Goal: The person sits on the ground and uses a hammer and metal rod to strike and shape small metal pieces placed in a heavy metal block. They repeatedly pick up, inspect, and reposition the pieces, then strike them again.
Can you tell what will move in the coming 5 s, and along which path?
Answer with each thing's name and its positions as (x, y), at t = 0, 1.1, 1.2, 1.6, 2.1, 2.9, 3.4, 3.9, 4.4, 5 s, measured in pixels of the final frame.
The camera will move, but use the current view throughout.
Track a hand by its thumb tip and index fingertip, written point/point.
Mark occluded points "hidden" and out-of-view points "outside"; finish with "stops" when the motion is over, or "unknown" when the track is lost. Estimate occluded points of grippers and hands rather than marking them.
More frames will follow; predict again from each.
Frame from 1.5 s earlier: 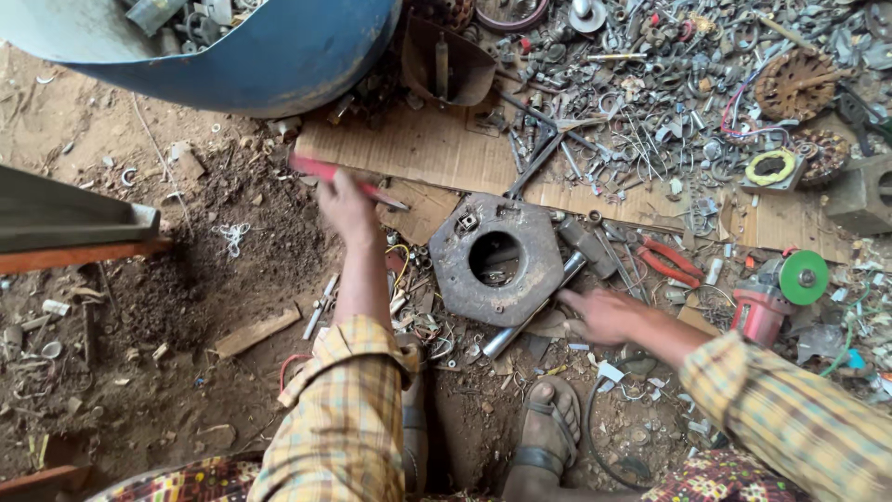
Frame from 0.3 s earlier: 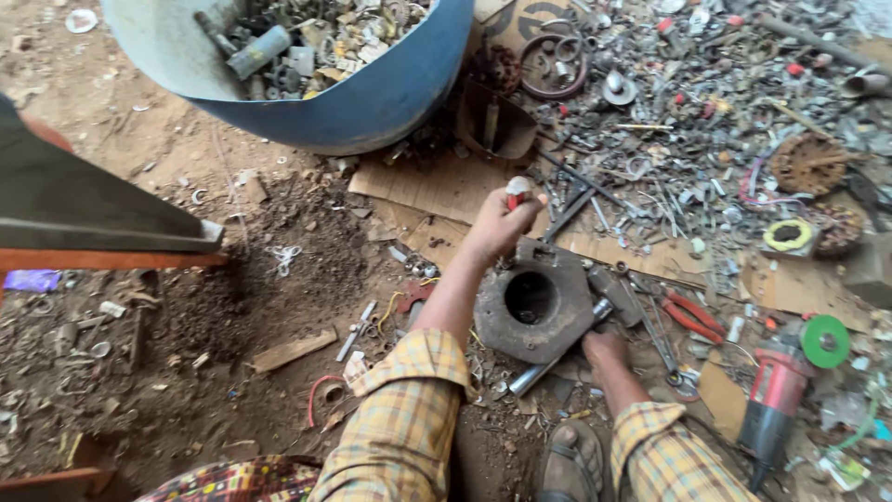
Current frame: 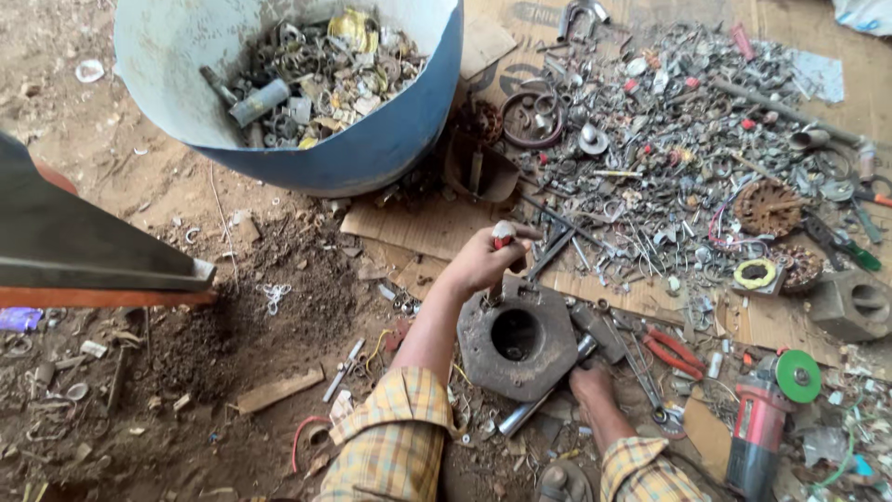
red chisel with flared steel head: (500, 251) (509, 269) (507, 269) (514, 270) hidden hidden (519, 271) (517, 270) (516, 272) (509, 271)
steel-handled hammer: (557, 374) (589, 381) (596, 365) (695, 279) (569, 362) (575, 399) outside outside (645, 370) (603, 373)
left hand: (528, 245)/(539, 238) (525, 267)/(538, 265) (528, 266)/(539, 263) (532, 269)/(545, 267) (528, 274)/(533, 267) (529, 266)/(534, 261) (535, 269)/(540, 270) (533, 273)/(543, 273) (532, 273)/(540, 273) (521, 268)/(534, 265)
right hand: (568, 356)/(573, 357) (580, 357)/(577, 365) (590, 344)/(584, 351) (660, 292)/(658, 263) (539, 355)/(549, 340) (540, 371)/(544, 343) (881, 368)/(849, 331) (773, 385)/(761, 334) (613, 364)/(615, 339) (573, 376)/(586, 330)

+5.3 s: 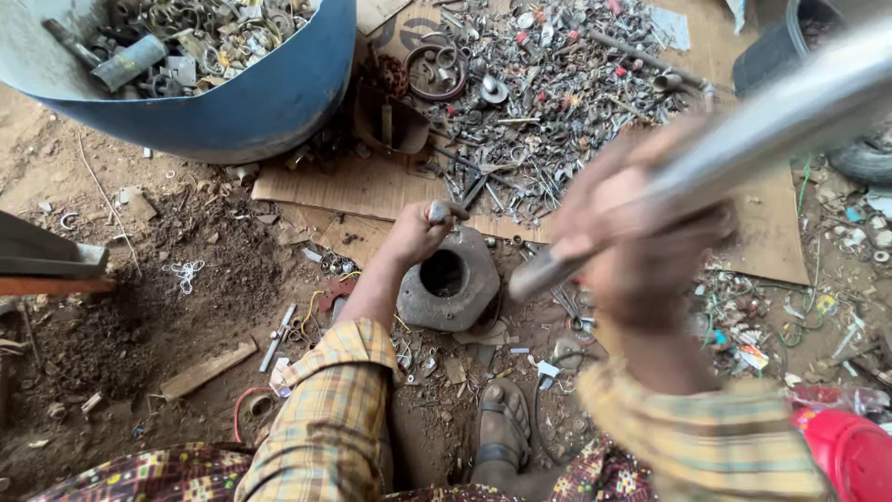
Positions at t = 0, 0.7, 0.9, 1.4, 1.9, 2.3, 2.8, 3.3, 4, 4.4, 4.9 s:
red chisel with flared steel head: (438, 219) (437, 224) (430, 215) (429, 217) (429, 220) (428, 222) (418, 216) (351, 186) (392, 243) (419, 229) (461, 226)
steel-handled hammer: (725, 160) (510, 269) (500, 261) (488, 284) (486, 271) (598, 184) (524, 243) (532, 270) (532, 294) (538, 306) (547, 323)
small metal bracket piece: hidden hidden hidden hidden hidden hidden hidden (413, 251) (413, 251) (454, 227) (521, 214)
left hand: (453, 223)/(463, 218) (448, 232)/(453, 230) (442, 225)/(454, 221) (443, 221)/(449, 222) (448, 220)/(454, 214) (447, 223)/(456, 218) (438, 217)/(449, 209) (380, 171)/(382, 168) (409, 249)/(395, 234) (452, 232)/(446, 223) (516, 224)/(513, 204)
right hand: (613, 225)/(615, 197) (480, 264)/(484, 244) (481, 287)/(492, 269) (467, 292)/(474, 280) (475, 302)/(482, 282) (531, 244)/(533, 244) (501, 268)/(511, 254) (513, 278)/(524, 268) (534, 298)/(546, 275) (485, 227)/(478, 209) (541, 212)/(537, 200)

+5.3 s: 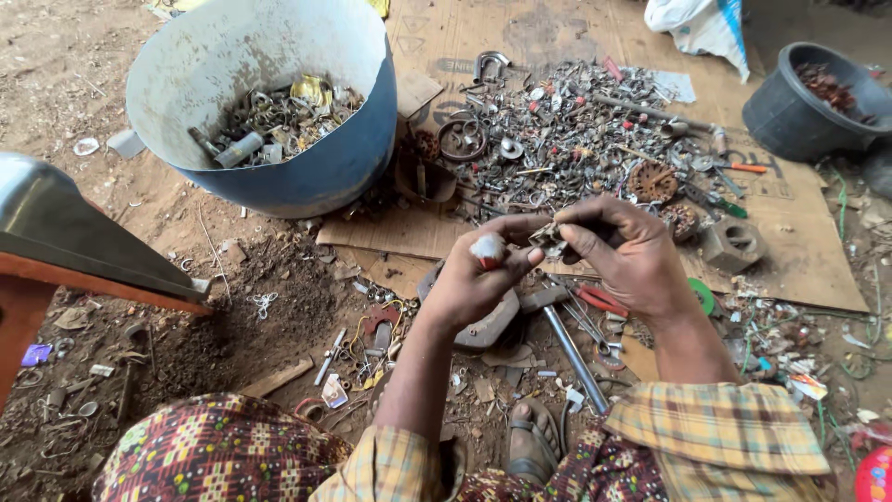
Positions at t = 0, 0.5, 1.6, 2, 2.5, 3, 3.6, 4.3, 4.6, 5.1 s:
red chisel with flared steel head: (489, 259) (512, 268) (538, 291) (537, 293) (528, 285) (550, 287) (547, 288) (560, 298) (556, 292) (533, 282)
small metal bracket piece: (546, 236) (569, 243) (587, 251) (588, 254) (594, 259) (597, 256) (599, 263) (608, 273) (608, 268) (599, 257)
left hand: (543, 260)/(544, 222) (558, 251)/(559, 238) (578, 263)/(578, 246) (580, 271)/(580, 248) (588, 285)/(585, 242) (598, 288)/(587, 246) (588, 279)/(591, 247) (592, 280)/(604, 258) (597, 288)/(597, 251) (594, 287)/(590, 244)
right hand: (568, 241)/(562, 227) (594, 258)/(590, 248) (590, 287)/(622, 243) (589, 284)/(619, 241) (601, 285)/(625, 239) (612, 268)/(612, 243) (626, 273)/(622, 250) (625, 267)/(619, 260) (630, 265)/(615, 262) (632, 254)/(613, 249)

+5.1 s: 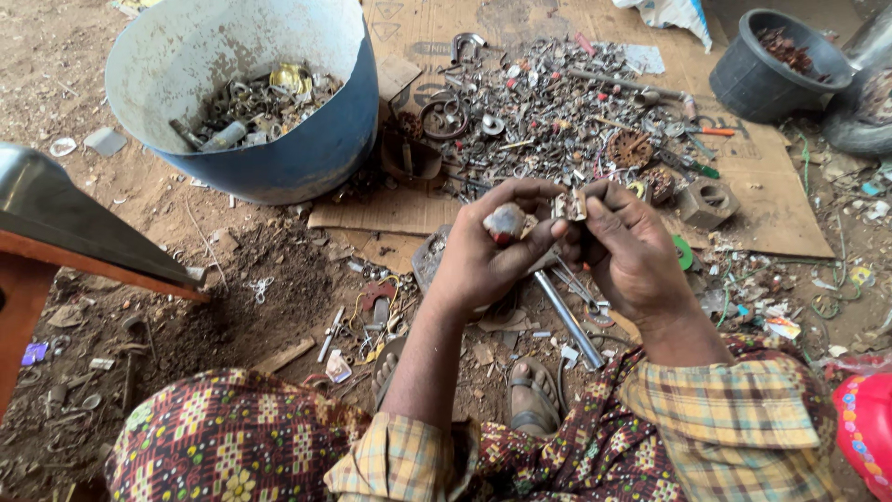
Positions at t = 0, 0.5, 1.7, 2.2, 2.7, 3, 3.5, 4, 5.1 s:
red chisel with flared steel head: (506, 233) (428, 84) (274, 190) (260, 183) (234, 184) (222, 206) (235, 205) (238, 204) (259, 201)
small metal bracket piece: (569, 206) (523, 74) (342, 176) (333, 162) (304, 170) (287, 194) (301, 197) (305, 195) (325, 190)
left hand: (563, 231)/(557, 191) (498, 75)/(494, 74) (330, 167)/(331, 180) (318, 159)/(321, 173) (284, 159)/(291, 176) (266, 180)/(274, 194) (277, 181)/(283, 194) (284, 181)/(288, 193) (312, 177)/(314, 192)
right hand: (599, 200)/(581, 197) (571, 97)/(559, 120) (445, 255)/(423, 256) (446, 218)/(446, 216) unknown

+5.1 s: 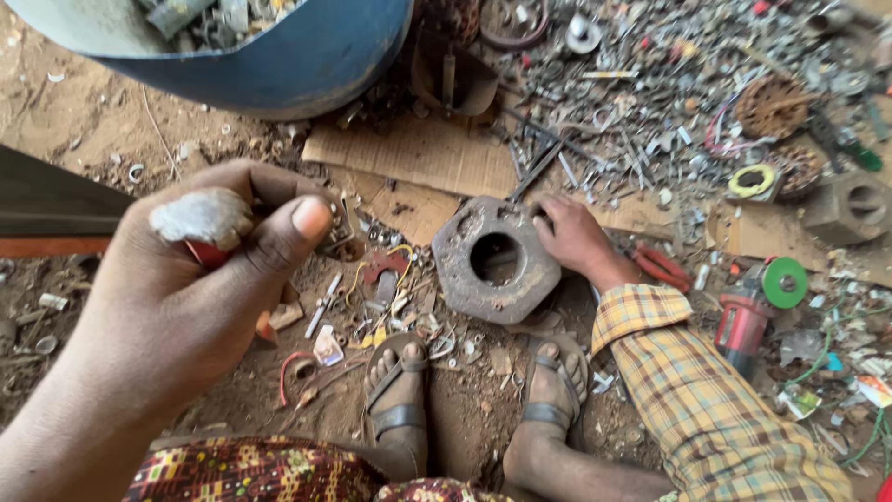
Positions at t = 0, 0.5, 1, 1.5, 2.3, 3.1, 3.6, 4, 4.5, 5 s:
red chisel with flared steel head: (213, 257) (204, 253) (199, 251) (193, 261) (190, 260) (213, 263) (256, 259) (296, 280) (319, 274) (409, 295)
small metal bracket piece: (339, 227) (342, 223) (331, 222) (333, 230) (329, 227) (341, 235) (392, 232) (432, 263) (448, 273) (529, 302)
left hand: (316, 211)/(321, 219) (310, 209)/(315, 216) (296, 206)/(308, 212) (301, 213)/(305, 219) (297, 212)/(303, 218) (311, 218)/(311, 221) (371, 219)/(365, 221) (417, 255)/(408, 252) (434, 263)/(421, 255) (518, 314)/(525, 282)
right hand: (531, 216)/(530, 204) (503, 264)/(490, 262) (493, 273)/(487, 269) (499, 279)/(496, 272) (572, 214)/(573, 207) (493, 265)/(488, 266) (548, 236)/(551, 226) (559, 265)/(565, 249) (559, 270)/(564, 256) (592, 239)/(576, 211)

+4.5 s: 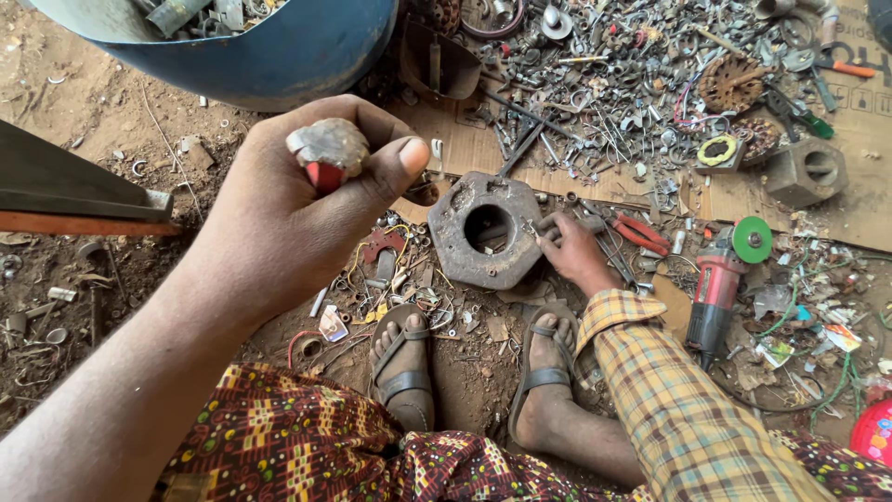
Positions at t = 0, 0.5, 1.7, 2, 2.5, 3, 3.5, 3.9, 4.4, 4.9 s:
red chisel with flared steel head: (325, 174) (400, 192) (442, 302) (453, 311) (436, 294) (445, 281) (502, 172) (684, 248) (733, 270) hidden
small metal bracket piece: (431, 172) (498, 190) (577, 266) (575, 281) (572, 279) (534, 250) (552, 174) (834, 216) (867, 244) (546, 187)
left hand: (418, 156)/(408, 163) (490, 192)/(495, 181) (564, 323)/(558, 240) (544, 315)/(570, 252) (562, 309)/(562, 251) (539, 295)/(537, 219) (558, 197)/(553, 157) (808, 254)/(832, 181) (828, 281)/(867, 216) (440, 183)/(419, 159)
right hand: (540, 243)/(544, 230) (552, 161)/(539, 144) (594, 293)/(606, 234) (609, 287)/(626, 248) (609, 276)/(630, 274) (633, 235)/(635, 203) (656, 156)/(658, 151) outside outside (557, 180)/(555, 177)

